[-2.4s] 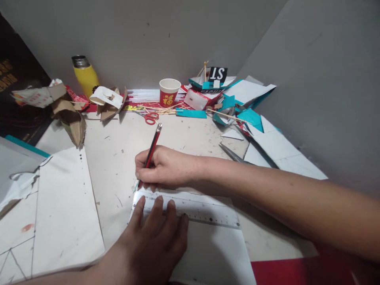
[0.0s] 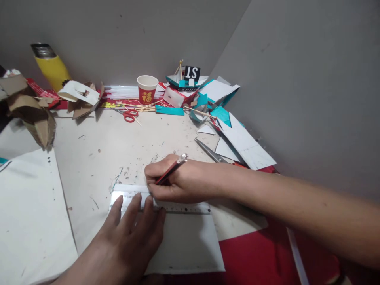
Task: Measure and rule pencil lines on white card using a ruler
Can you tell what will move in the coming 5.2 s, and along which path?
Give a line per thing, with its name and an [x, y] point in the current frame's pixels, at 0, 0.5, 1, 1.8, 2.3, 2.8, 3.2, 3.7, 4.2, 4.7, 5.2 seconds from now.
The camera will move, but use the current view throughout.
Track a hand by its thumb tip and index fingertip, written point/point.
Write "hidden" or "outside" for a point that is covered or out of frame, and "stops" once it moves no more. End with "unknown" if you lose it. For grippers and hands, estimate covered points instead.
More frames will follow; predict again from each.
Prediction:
red and black pencil: [169, 172] [188, 174] [209, 178] [244, 187] [265, 193] [310, 240] [235, 228] [224, 235] [224, 236] [247, 242] [194, 219]
clear plastic ruler: [159, 202] [159, 202] [159, 201] [158, 202] [158, 202] [157, 207] [156, 207] [146, 216] [145, 209] [150, 207] [144, 206]
left hand: [167, 271]/[162, 217] [165, 270]/[164, 215] [166, 270]/[164, 215] [166, 269]/[164, 215] [160, 261]/[165, 216] [161, 264]/[164, 219] [160, 263]/[160, 221] [144, 265]/[146, 225] [138, 272]/[149, 216] [145, 277]/[153, 215] [140, 244]/[150, 213]
right hand: [155, 189]/[167, 188] [172, 190]/[182, 192] [184, 192]/[197, 197] [206, 195]/[216, 204] [220, 194]/[228, 205] [244, 200]/[229, 195] [219, 219]/[209, 194] [212, 236]/[198, 201] [212, 239]/[198, 202] [221, 237]/[199, 202] [190, 229]/[162, 213]

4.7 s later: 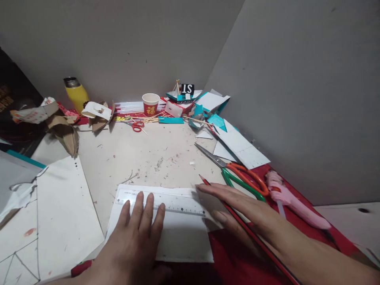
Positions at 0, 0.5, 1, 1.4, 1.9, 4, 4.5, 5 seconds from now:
red and black pencil: [246, 230] [192, 202] [216, 209] [210, 203] [218, 184] [120, 266] stops
clear plastic ruler: [160, 202] [155, 199] [158, 199] [159, 197] [164, 203] hidden [76, 2] [93, 85]
white card with teal printed back: [165, 224] [165, 224] [165, 224] [165, 224] [167, 217] hidden [76, 95] [102, 135]
small red-handled scissors: [135, 126] [135, 126] [135, 126] [135, 126] [135, 126] [132, 124] [160, 155] [148, 224]
left hand: [159, 261]/[163, 207] [154, 232]/[160, 206] [167, 255]/[160, 206] [173, 250]/[162, 202] [161, 236]/[166, 208] unknown
right hand: [218, 216]/[199, 190] [194, 215]/[171, 200] [208, 206]/[192, 184] [199, 199]/[183, 180] [196, 182]/[180, 170] [132, 131]/[132, 125] [167, 159]/[163, 159] [164, 234]/[141, 214]

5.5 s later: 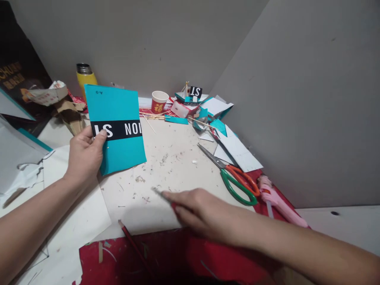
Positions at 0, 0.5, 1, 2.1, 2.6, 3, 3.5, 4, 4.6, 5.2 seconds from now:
small red-handled scissors: [166, 199] [172, 201] [177, 193] [169, 197] [177, 191] [176, 201] [176, 212] [177, 204] [187, 159] [186, 164]
right hand: [178, 210]/[157, 199] [178, 211]/[167, 209] [185, 196]/[171, 189] [179, 203]/[165, 188] [174, 200]/[163, 189] unknown

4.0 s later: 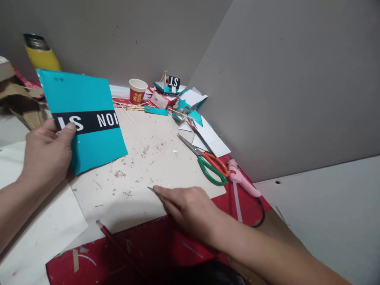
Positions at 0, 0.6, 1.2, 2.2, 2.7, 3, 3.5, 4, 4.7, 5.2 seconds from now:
red and black pencil: [116, 244] [116, 244] [116, 244] [126, 232] [155, 129] [164, 146] [172, 128] [182, 182] [188, 187] [188, 180]
clear plastic ruler: hidden hidden hidden hidden hidden hidden [158, 188] [152, 197] [150, 189] [150, 182]
white card with teal printed back: [85, 121] [84, 121] [86, 121] [74, 119] [68, 115] [72, 98] [162, 201] [157, 199] [156, 202] [158, 197]
small red-handled scissors: [159, 195] [167, 149] [166, 154] [166, 154] [166, 154] [163, 150] [160, 135] stops
left hand: [78, 124]/[78, 116] [77, 123]/[78, 117] [75, 121]/[77, 120] [62, 118]/[64, 115] [53, 115]/[56, 111] [63, 125]/[65, 107] [148, 222]/[161, 200] [158, 226]/[163, 205] [168, 238]/[154, 193] [164, 231]/[156, 189]
right hand: [165, 195]/[152, 186] [173, 164]/[165, 148] [129, 210]/[114, 188] [140, 247]/[141, 244] [157, 131]/[154, 131] [163, 152]/[164, 149] [168, 132]/[167, 135] [182, 193]/[171, 174] [189, 187]/[179, 177] [186, 178]/[178, 172]

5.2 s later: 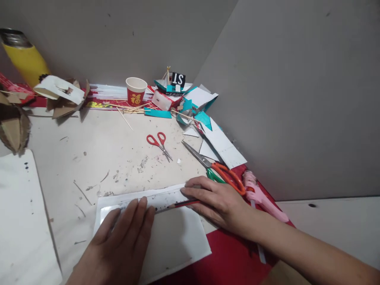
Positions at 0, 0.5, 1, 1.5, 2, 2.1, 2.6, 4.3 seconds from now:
red and black pencil: [193, 203] [202, 215] [199, 208] [196, 210] [193, 209] [193, 209] [192, 209] [200, 208]
left hand: [161, 278]/[153, 216] [162, 275]/[153, 221] [144, 245]/[154, 219] [144, 244]/[151, 219] [144, 243]/[153, 220] [144, 243]/[153, 220] [146, 243]/[154, 222] [140, 248]/[149, 218]
right hand: [191, 203]/[181, 193] [203, 207]/[189, 201] [200, 206]/[187, 197] [197, 206]/[184, 198] [195, 205]/[182, 197] [194, 205]/[182, 197] [194, 205]/[181, 197] [200, 206]/[187, 195]

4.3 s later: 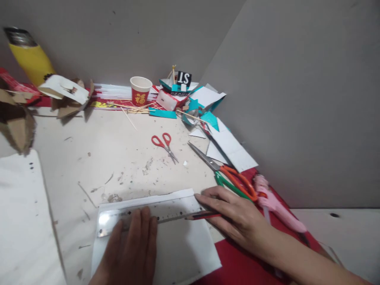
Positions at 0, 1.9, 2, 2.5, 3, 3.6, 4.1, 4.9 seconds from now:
red and black pencil: [209, 214] [305, 207] [307, 168] [150, 186] [135, 183] [128, 178] [114, 167] [119, 173]
clear plastic ruler: [150, 214] [150, 214] [150, 213] [125, 221] [125, 221] [147, 217] [151, 214] [152, 216]
left hand: [145, 255]/[155, 222] [147, 254]/[158, 222] [147, 253]/[158, 223] [153, 252]/[158, 222] [153, 252]/[157, 222] [154, 253]/[158, 223] [152, 254]/[158, 224] [155, 257]/[159, 224]
right hand: [209, 212]/[195, 199] [236, 181]/[210, 174] [232, 166]/[205, 174] [117, 207]/[120, 204] [111, 203]/[112, 207] [107, 198]/[109, 204] [102, 203]/[102, 207] [111, 206]/[116, 209]

